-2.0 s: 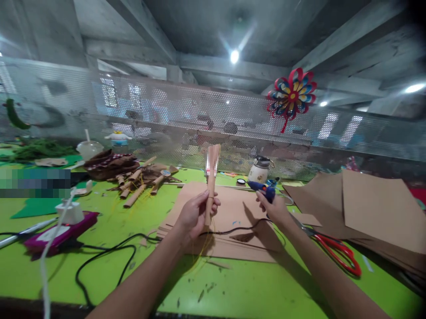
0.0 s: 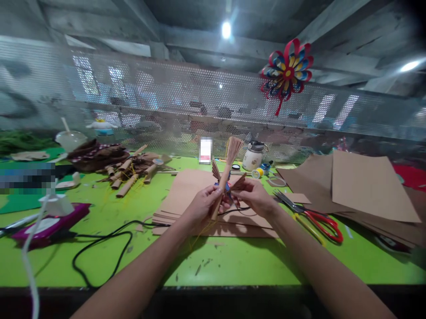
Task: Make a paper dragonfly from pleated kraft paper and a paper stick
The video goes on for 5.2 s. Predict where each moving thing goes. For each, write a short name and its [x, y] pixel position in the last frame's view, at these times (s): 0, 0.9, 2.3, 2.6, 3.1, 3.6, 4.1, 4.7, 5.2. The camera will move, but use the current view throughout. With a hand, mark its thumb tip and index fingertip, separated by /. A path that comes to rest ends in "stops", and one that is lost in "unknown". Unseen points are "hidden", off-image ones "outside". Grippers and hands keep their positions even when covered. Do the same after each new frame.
kraft paper stick with pleated fan end: [224, 178] [225, 180] [231, 183] stops
pleated kraft paper wing: [238, 183] [242, 187] [250, 178] [249, 179] [250, 179] [246, 178] [240, 176] [243, 181] [243, 180]
left hand: [224, 190]/[227, 193] [228, 196]/[229, 195] [231, 195]/[229, 195] [232, 195]/[230, 198] [232, 196]/[229, 198] [232, 196]/[229, 199] [229, 193]/[228, 197] [230, 195]/[228, 199] [231, 197]/[228, 200]
right hand: [234, 194]/[231, 190] [236, 198]/[233, 194] [239, 182]/[238, 187] [238, 182]/[238, 189] [239, 182]/[239, 187] [240, 182]/[238, 187] [235, 190]/[232, 194] [233, 193]/[230, 197] [232, 194]/[231, 200]

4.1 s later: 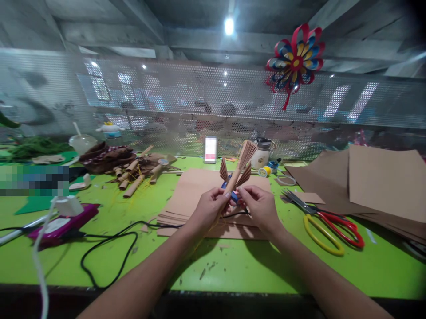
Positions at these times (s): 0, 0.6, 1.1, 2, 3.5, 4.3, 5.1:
pleated kraft paper wing: [244, 175] [248, 180] stops

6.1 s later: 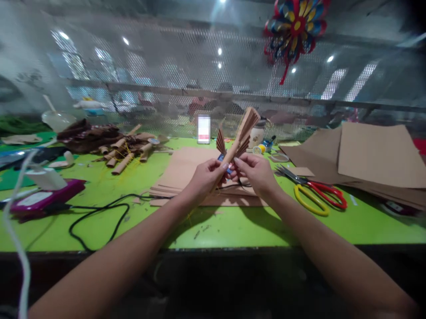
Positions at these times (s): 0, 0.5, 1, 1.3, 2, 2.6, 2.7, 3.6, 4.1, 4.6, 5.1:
kraft paper stick with pleated fan end: [232, 152] [238, 148] [252, 149] [249, 155] [239, 142] [226, 147] [226, 146] [227, 152] [229, 151] stops
pleated kraft paper wing: [242, 146] [248, 142] [265, 141] [260, 147] [249, 135] [238, 139] [237, 139] [237, 145] [239, 145] stops
left hand: [231, 166]/[228, 171] [236, 166]/[231, 170] [253, 170]/[245, 173] [250, 172]/[242, 174] [241, 158]/[237, 160] [232, 160]/[228, 159] [231, 160]/[226, 159] [232, 164]/[229, 164] [233, 165]/[230, 167] stops
right hand: [234, 159]/[236, 166] [236, 156]/[243, 165] [252, 159]/[256, 169] [250, 164]/[253, 170] [238, 151]/[241, 159] [231, 150]/[232, 162] [231, 149]/[231, 161] [233, 160]/[229, 162] [237, 161]/[235, 171] [236, 161]/[237, 170] [249, 151]/[249, 154]

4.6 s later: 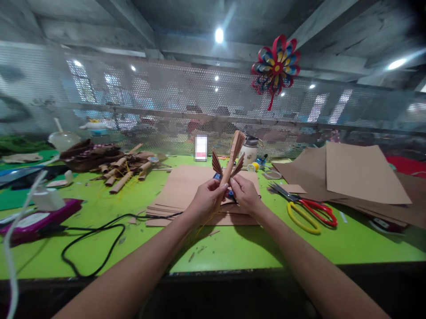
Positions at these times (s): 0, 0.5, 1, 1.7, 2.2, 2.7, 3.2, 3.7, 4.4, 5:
pleated kraft paper wing: [238, 167] [236, 167] [243, 168] [244, 169] [245, 169] [240, 171] [242, 178] [241, 173] [244, 173] [231, 169]
right hand: [231, 180]/[232, 189] [242, 171]/[243, 174] [239, 174]/[240, 178] [238, 173]/[239, 177] [239, 173]/[240, 179] [248, 168]/[248, 159] [248, 172]/[248, 173] [246, 169]/[244, 172] [254, 164]/[247, 166] [242, 172]/[242, 176]

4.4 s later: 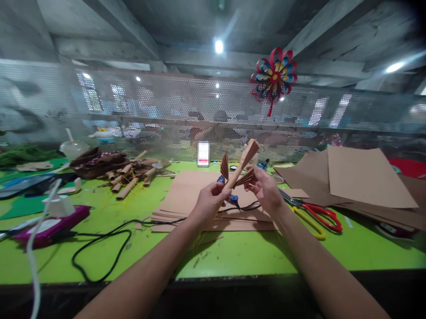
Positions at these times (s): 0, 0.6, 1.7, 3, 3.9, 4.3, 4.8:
kraft paper stick with pleated fan end: [234, 177] [226, 177] [219, 174] [208, 167] [216, 170] stops
pleated kraft paper wing: [246, 178] [234, 174] [216, 166] [202, 158] [218, 161] stops
blue hot glue gun: [230, 196] [230, 196] [230, 196] [247, 165] [242, 178] stops
left hand: [233, 191]/[230, 190] [229, 190]/[228, 192] [221, 185]/[223, 191] [209, 176]/[212, 178] [218, 181]/[220, 188] [217, 182]/[220, 188] [215, 180]/[219, 187]
right hand: [256, 170]/[250, 171] [245, 178]/[245, 181] [238, 185]/[236, 191] [245, 174]/[239, 173] [245, 183]/[240, 194] stops

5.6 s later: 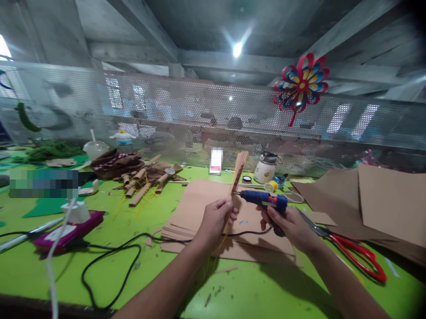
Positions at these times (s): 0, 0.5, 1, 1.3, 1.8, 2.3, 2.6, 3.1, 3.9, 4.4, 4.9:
kraft paper stick with pleated fan end: [234, 191] [232, 190] [235, 194] [234, 195] [234, 197] [235, 197] [235, 197] [236, 197] [232, 194] [233, 196] [240, 197]
pleated kraft paper wing: [237, 178] [236, 178] [237, 179] [235, 181] [235, 183] [235, 182] [236, 183] [236, 183] [231, 178] [235, 184] [244, 186]
blue hot glue gun: [266, 201] [265, 201] [263, 201] [262, 202] [261, 206] [262, 206] [263, 204] [263, 205] [274, 192] [244, 194] [249, 210]
left hand: [235, 201]/[237, 210] [234, 199]/[236, 209] [236, 202]/[238, 212] [236, 203]/[239, 211] [236, 205]/[238, 213] [234, 207]/[239, 212] [235, 206]/[239, 212] [234, 206]/[239, 211] [231, 201]/[236, 206] [236, 204]/[237, 211] [243, 207]/[241, 215]
right hand: [267, 209]/[260, 216] [267, 210]/[260, 219] [265, 208]/[259, 216] [263, 211]/[256, 219] [261, 215]/[261, 227] [262, 216]/[263, 228] [264, 213]/[265, 226] [264, 215]/[263, 225] [272, 202]/[270, 209] [247, 202]/[246, 198] [250, 192]/[250, 186]

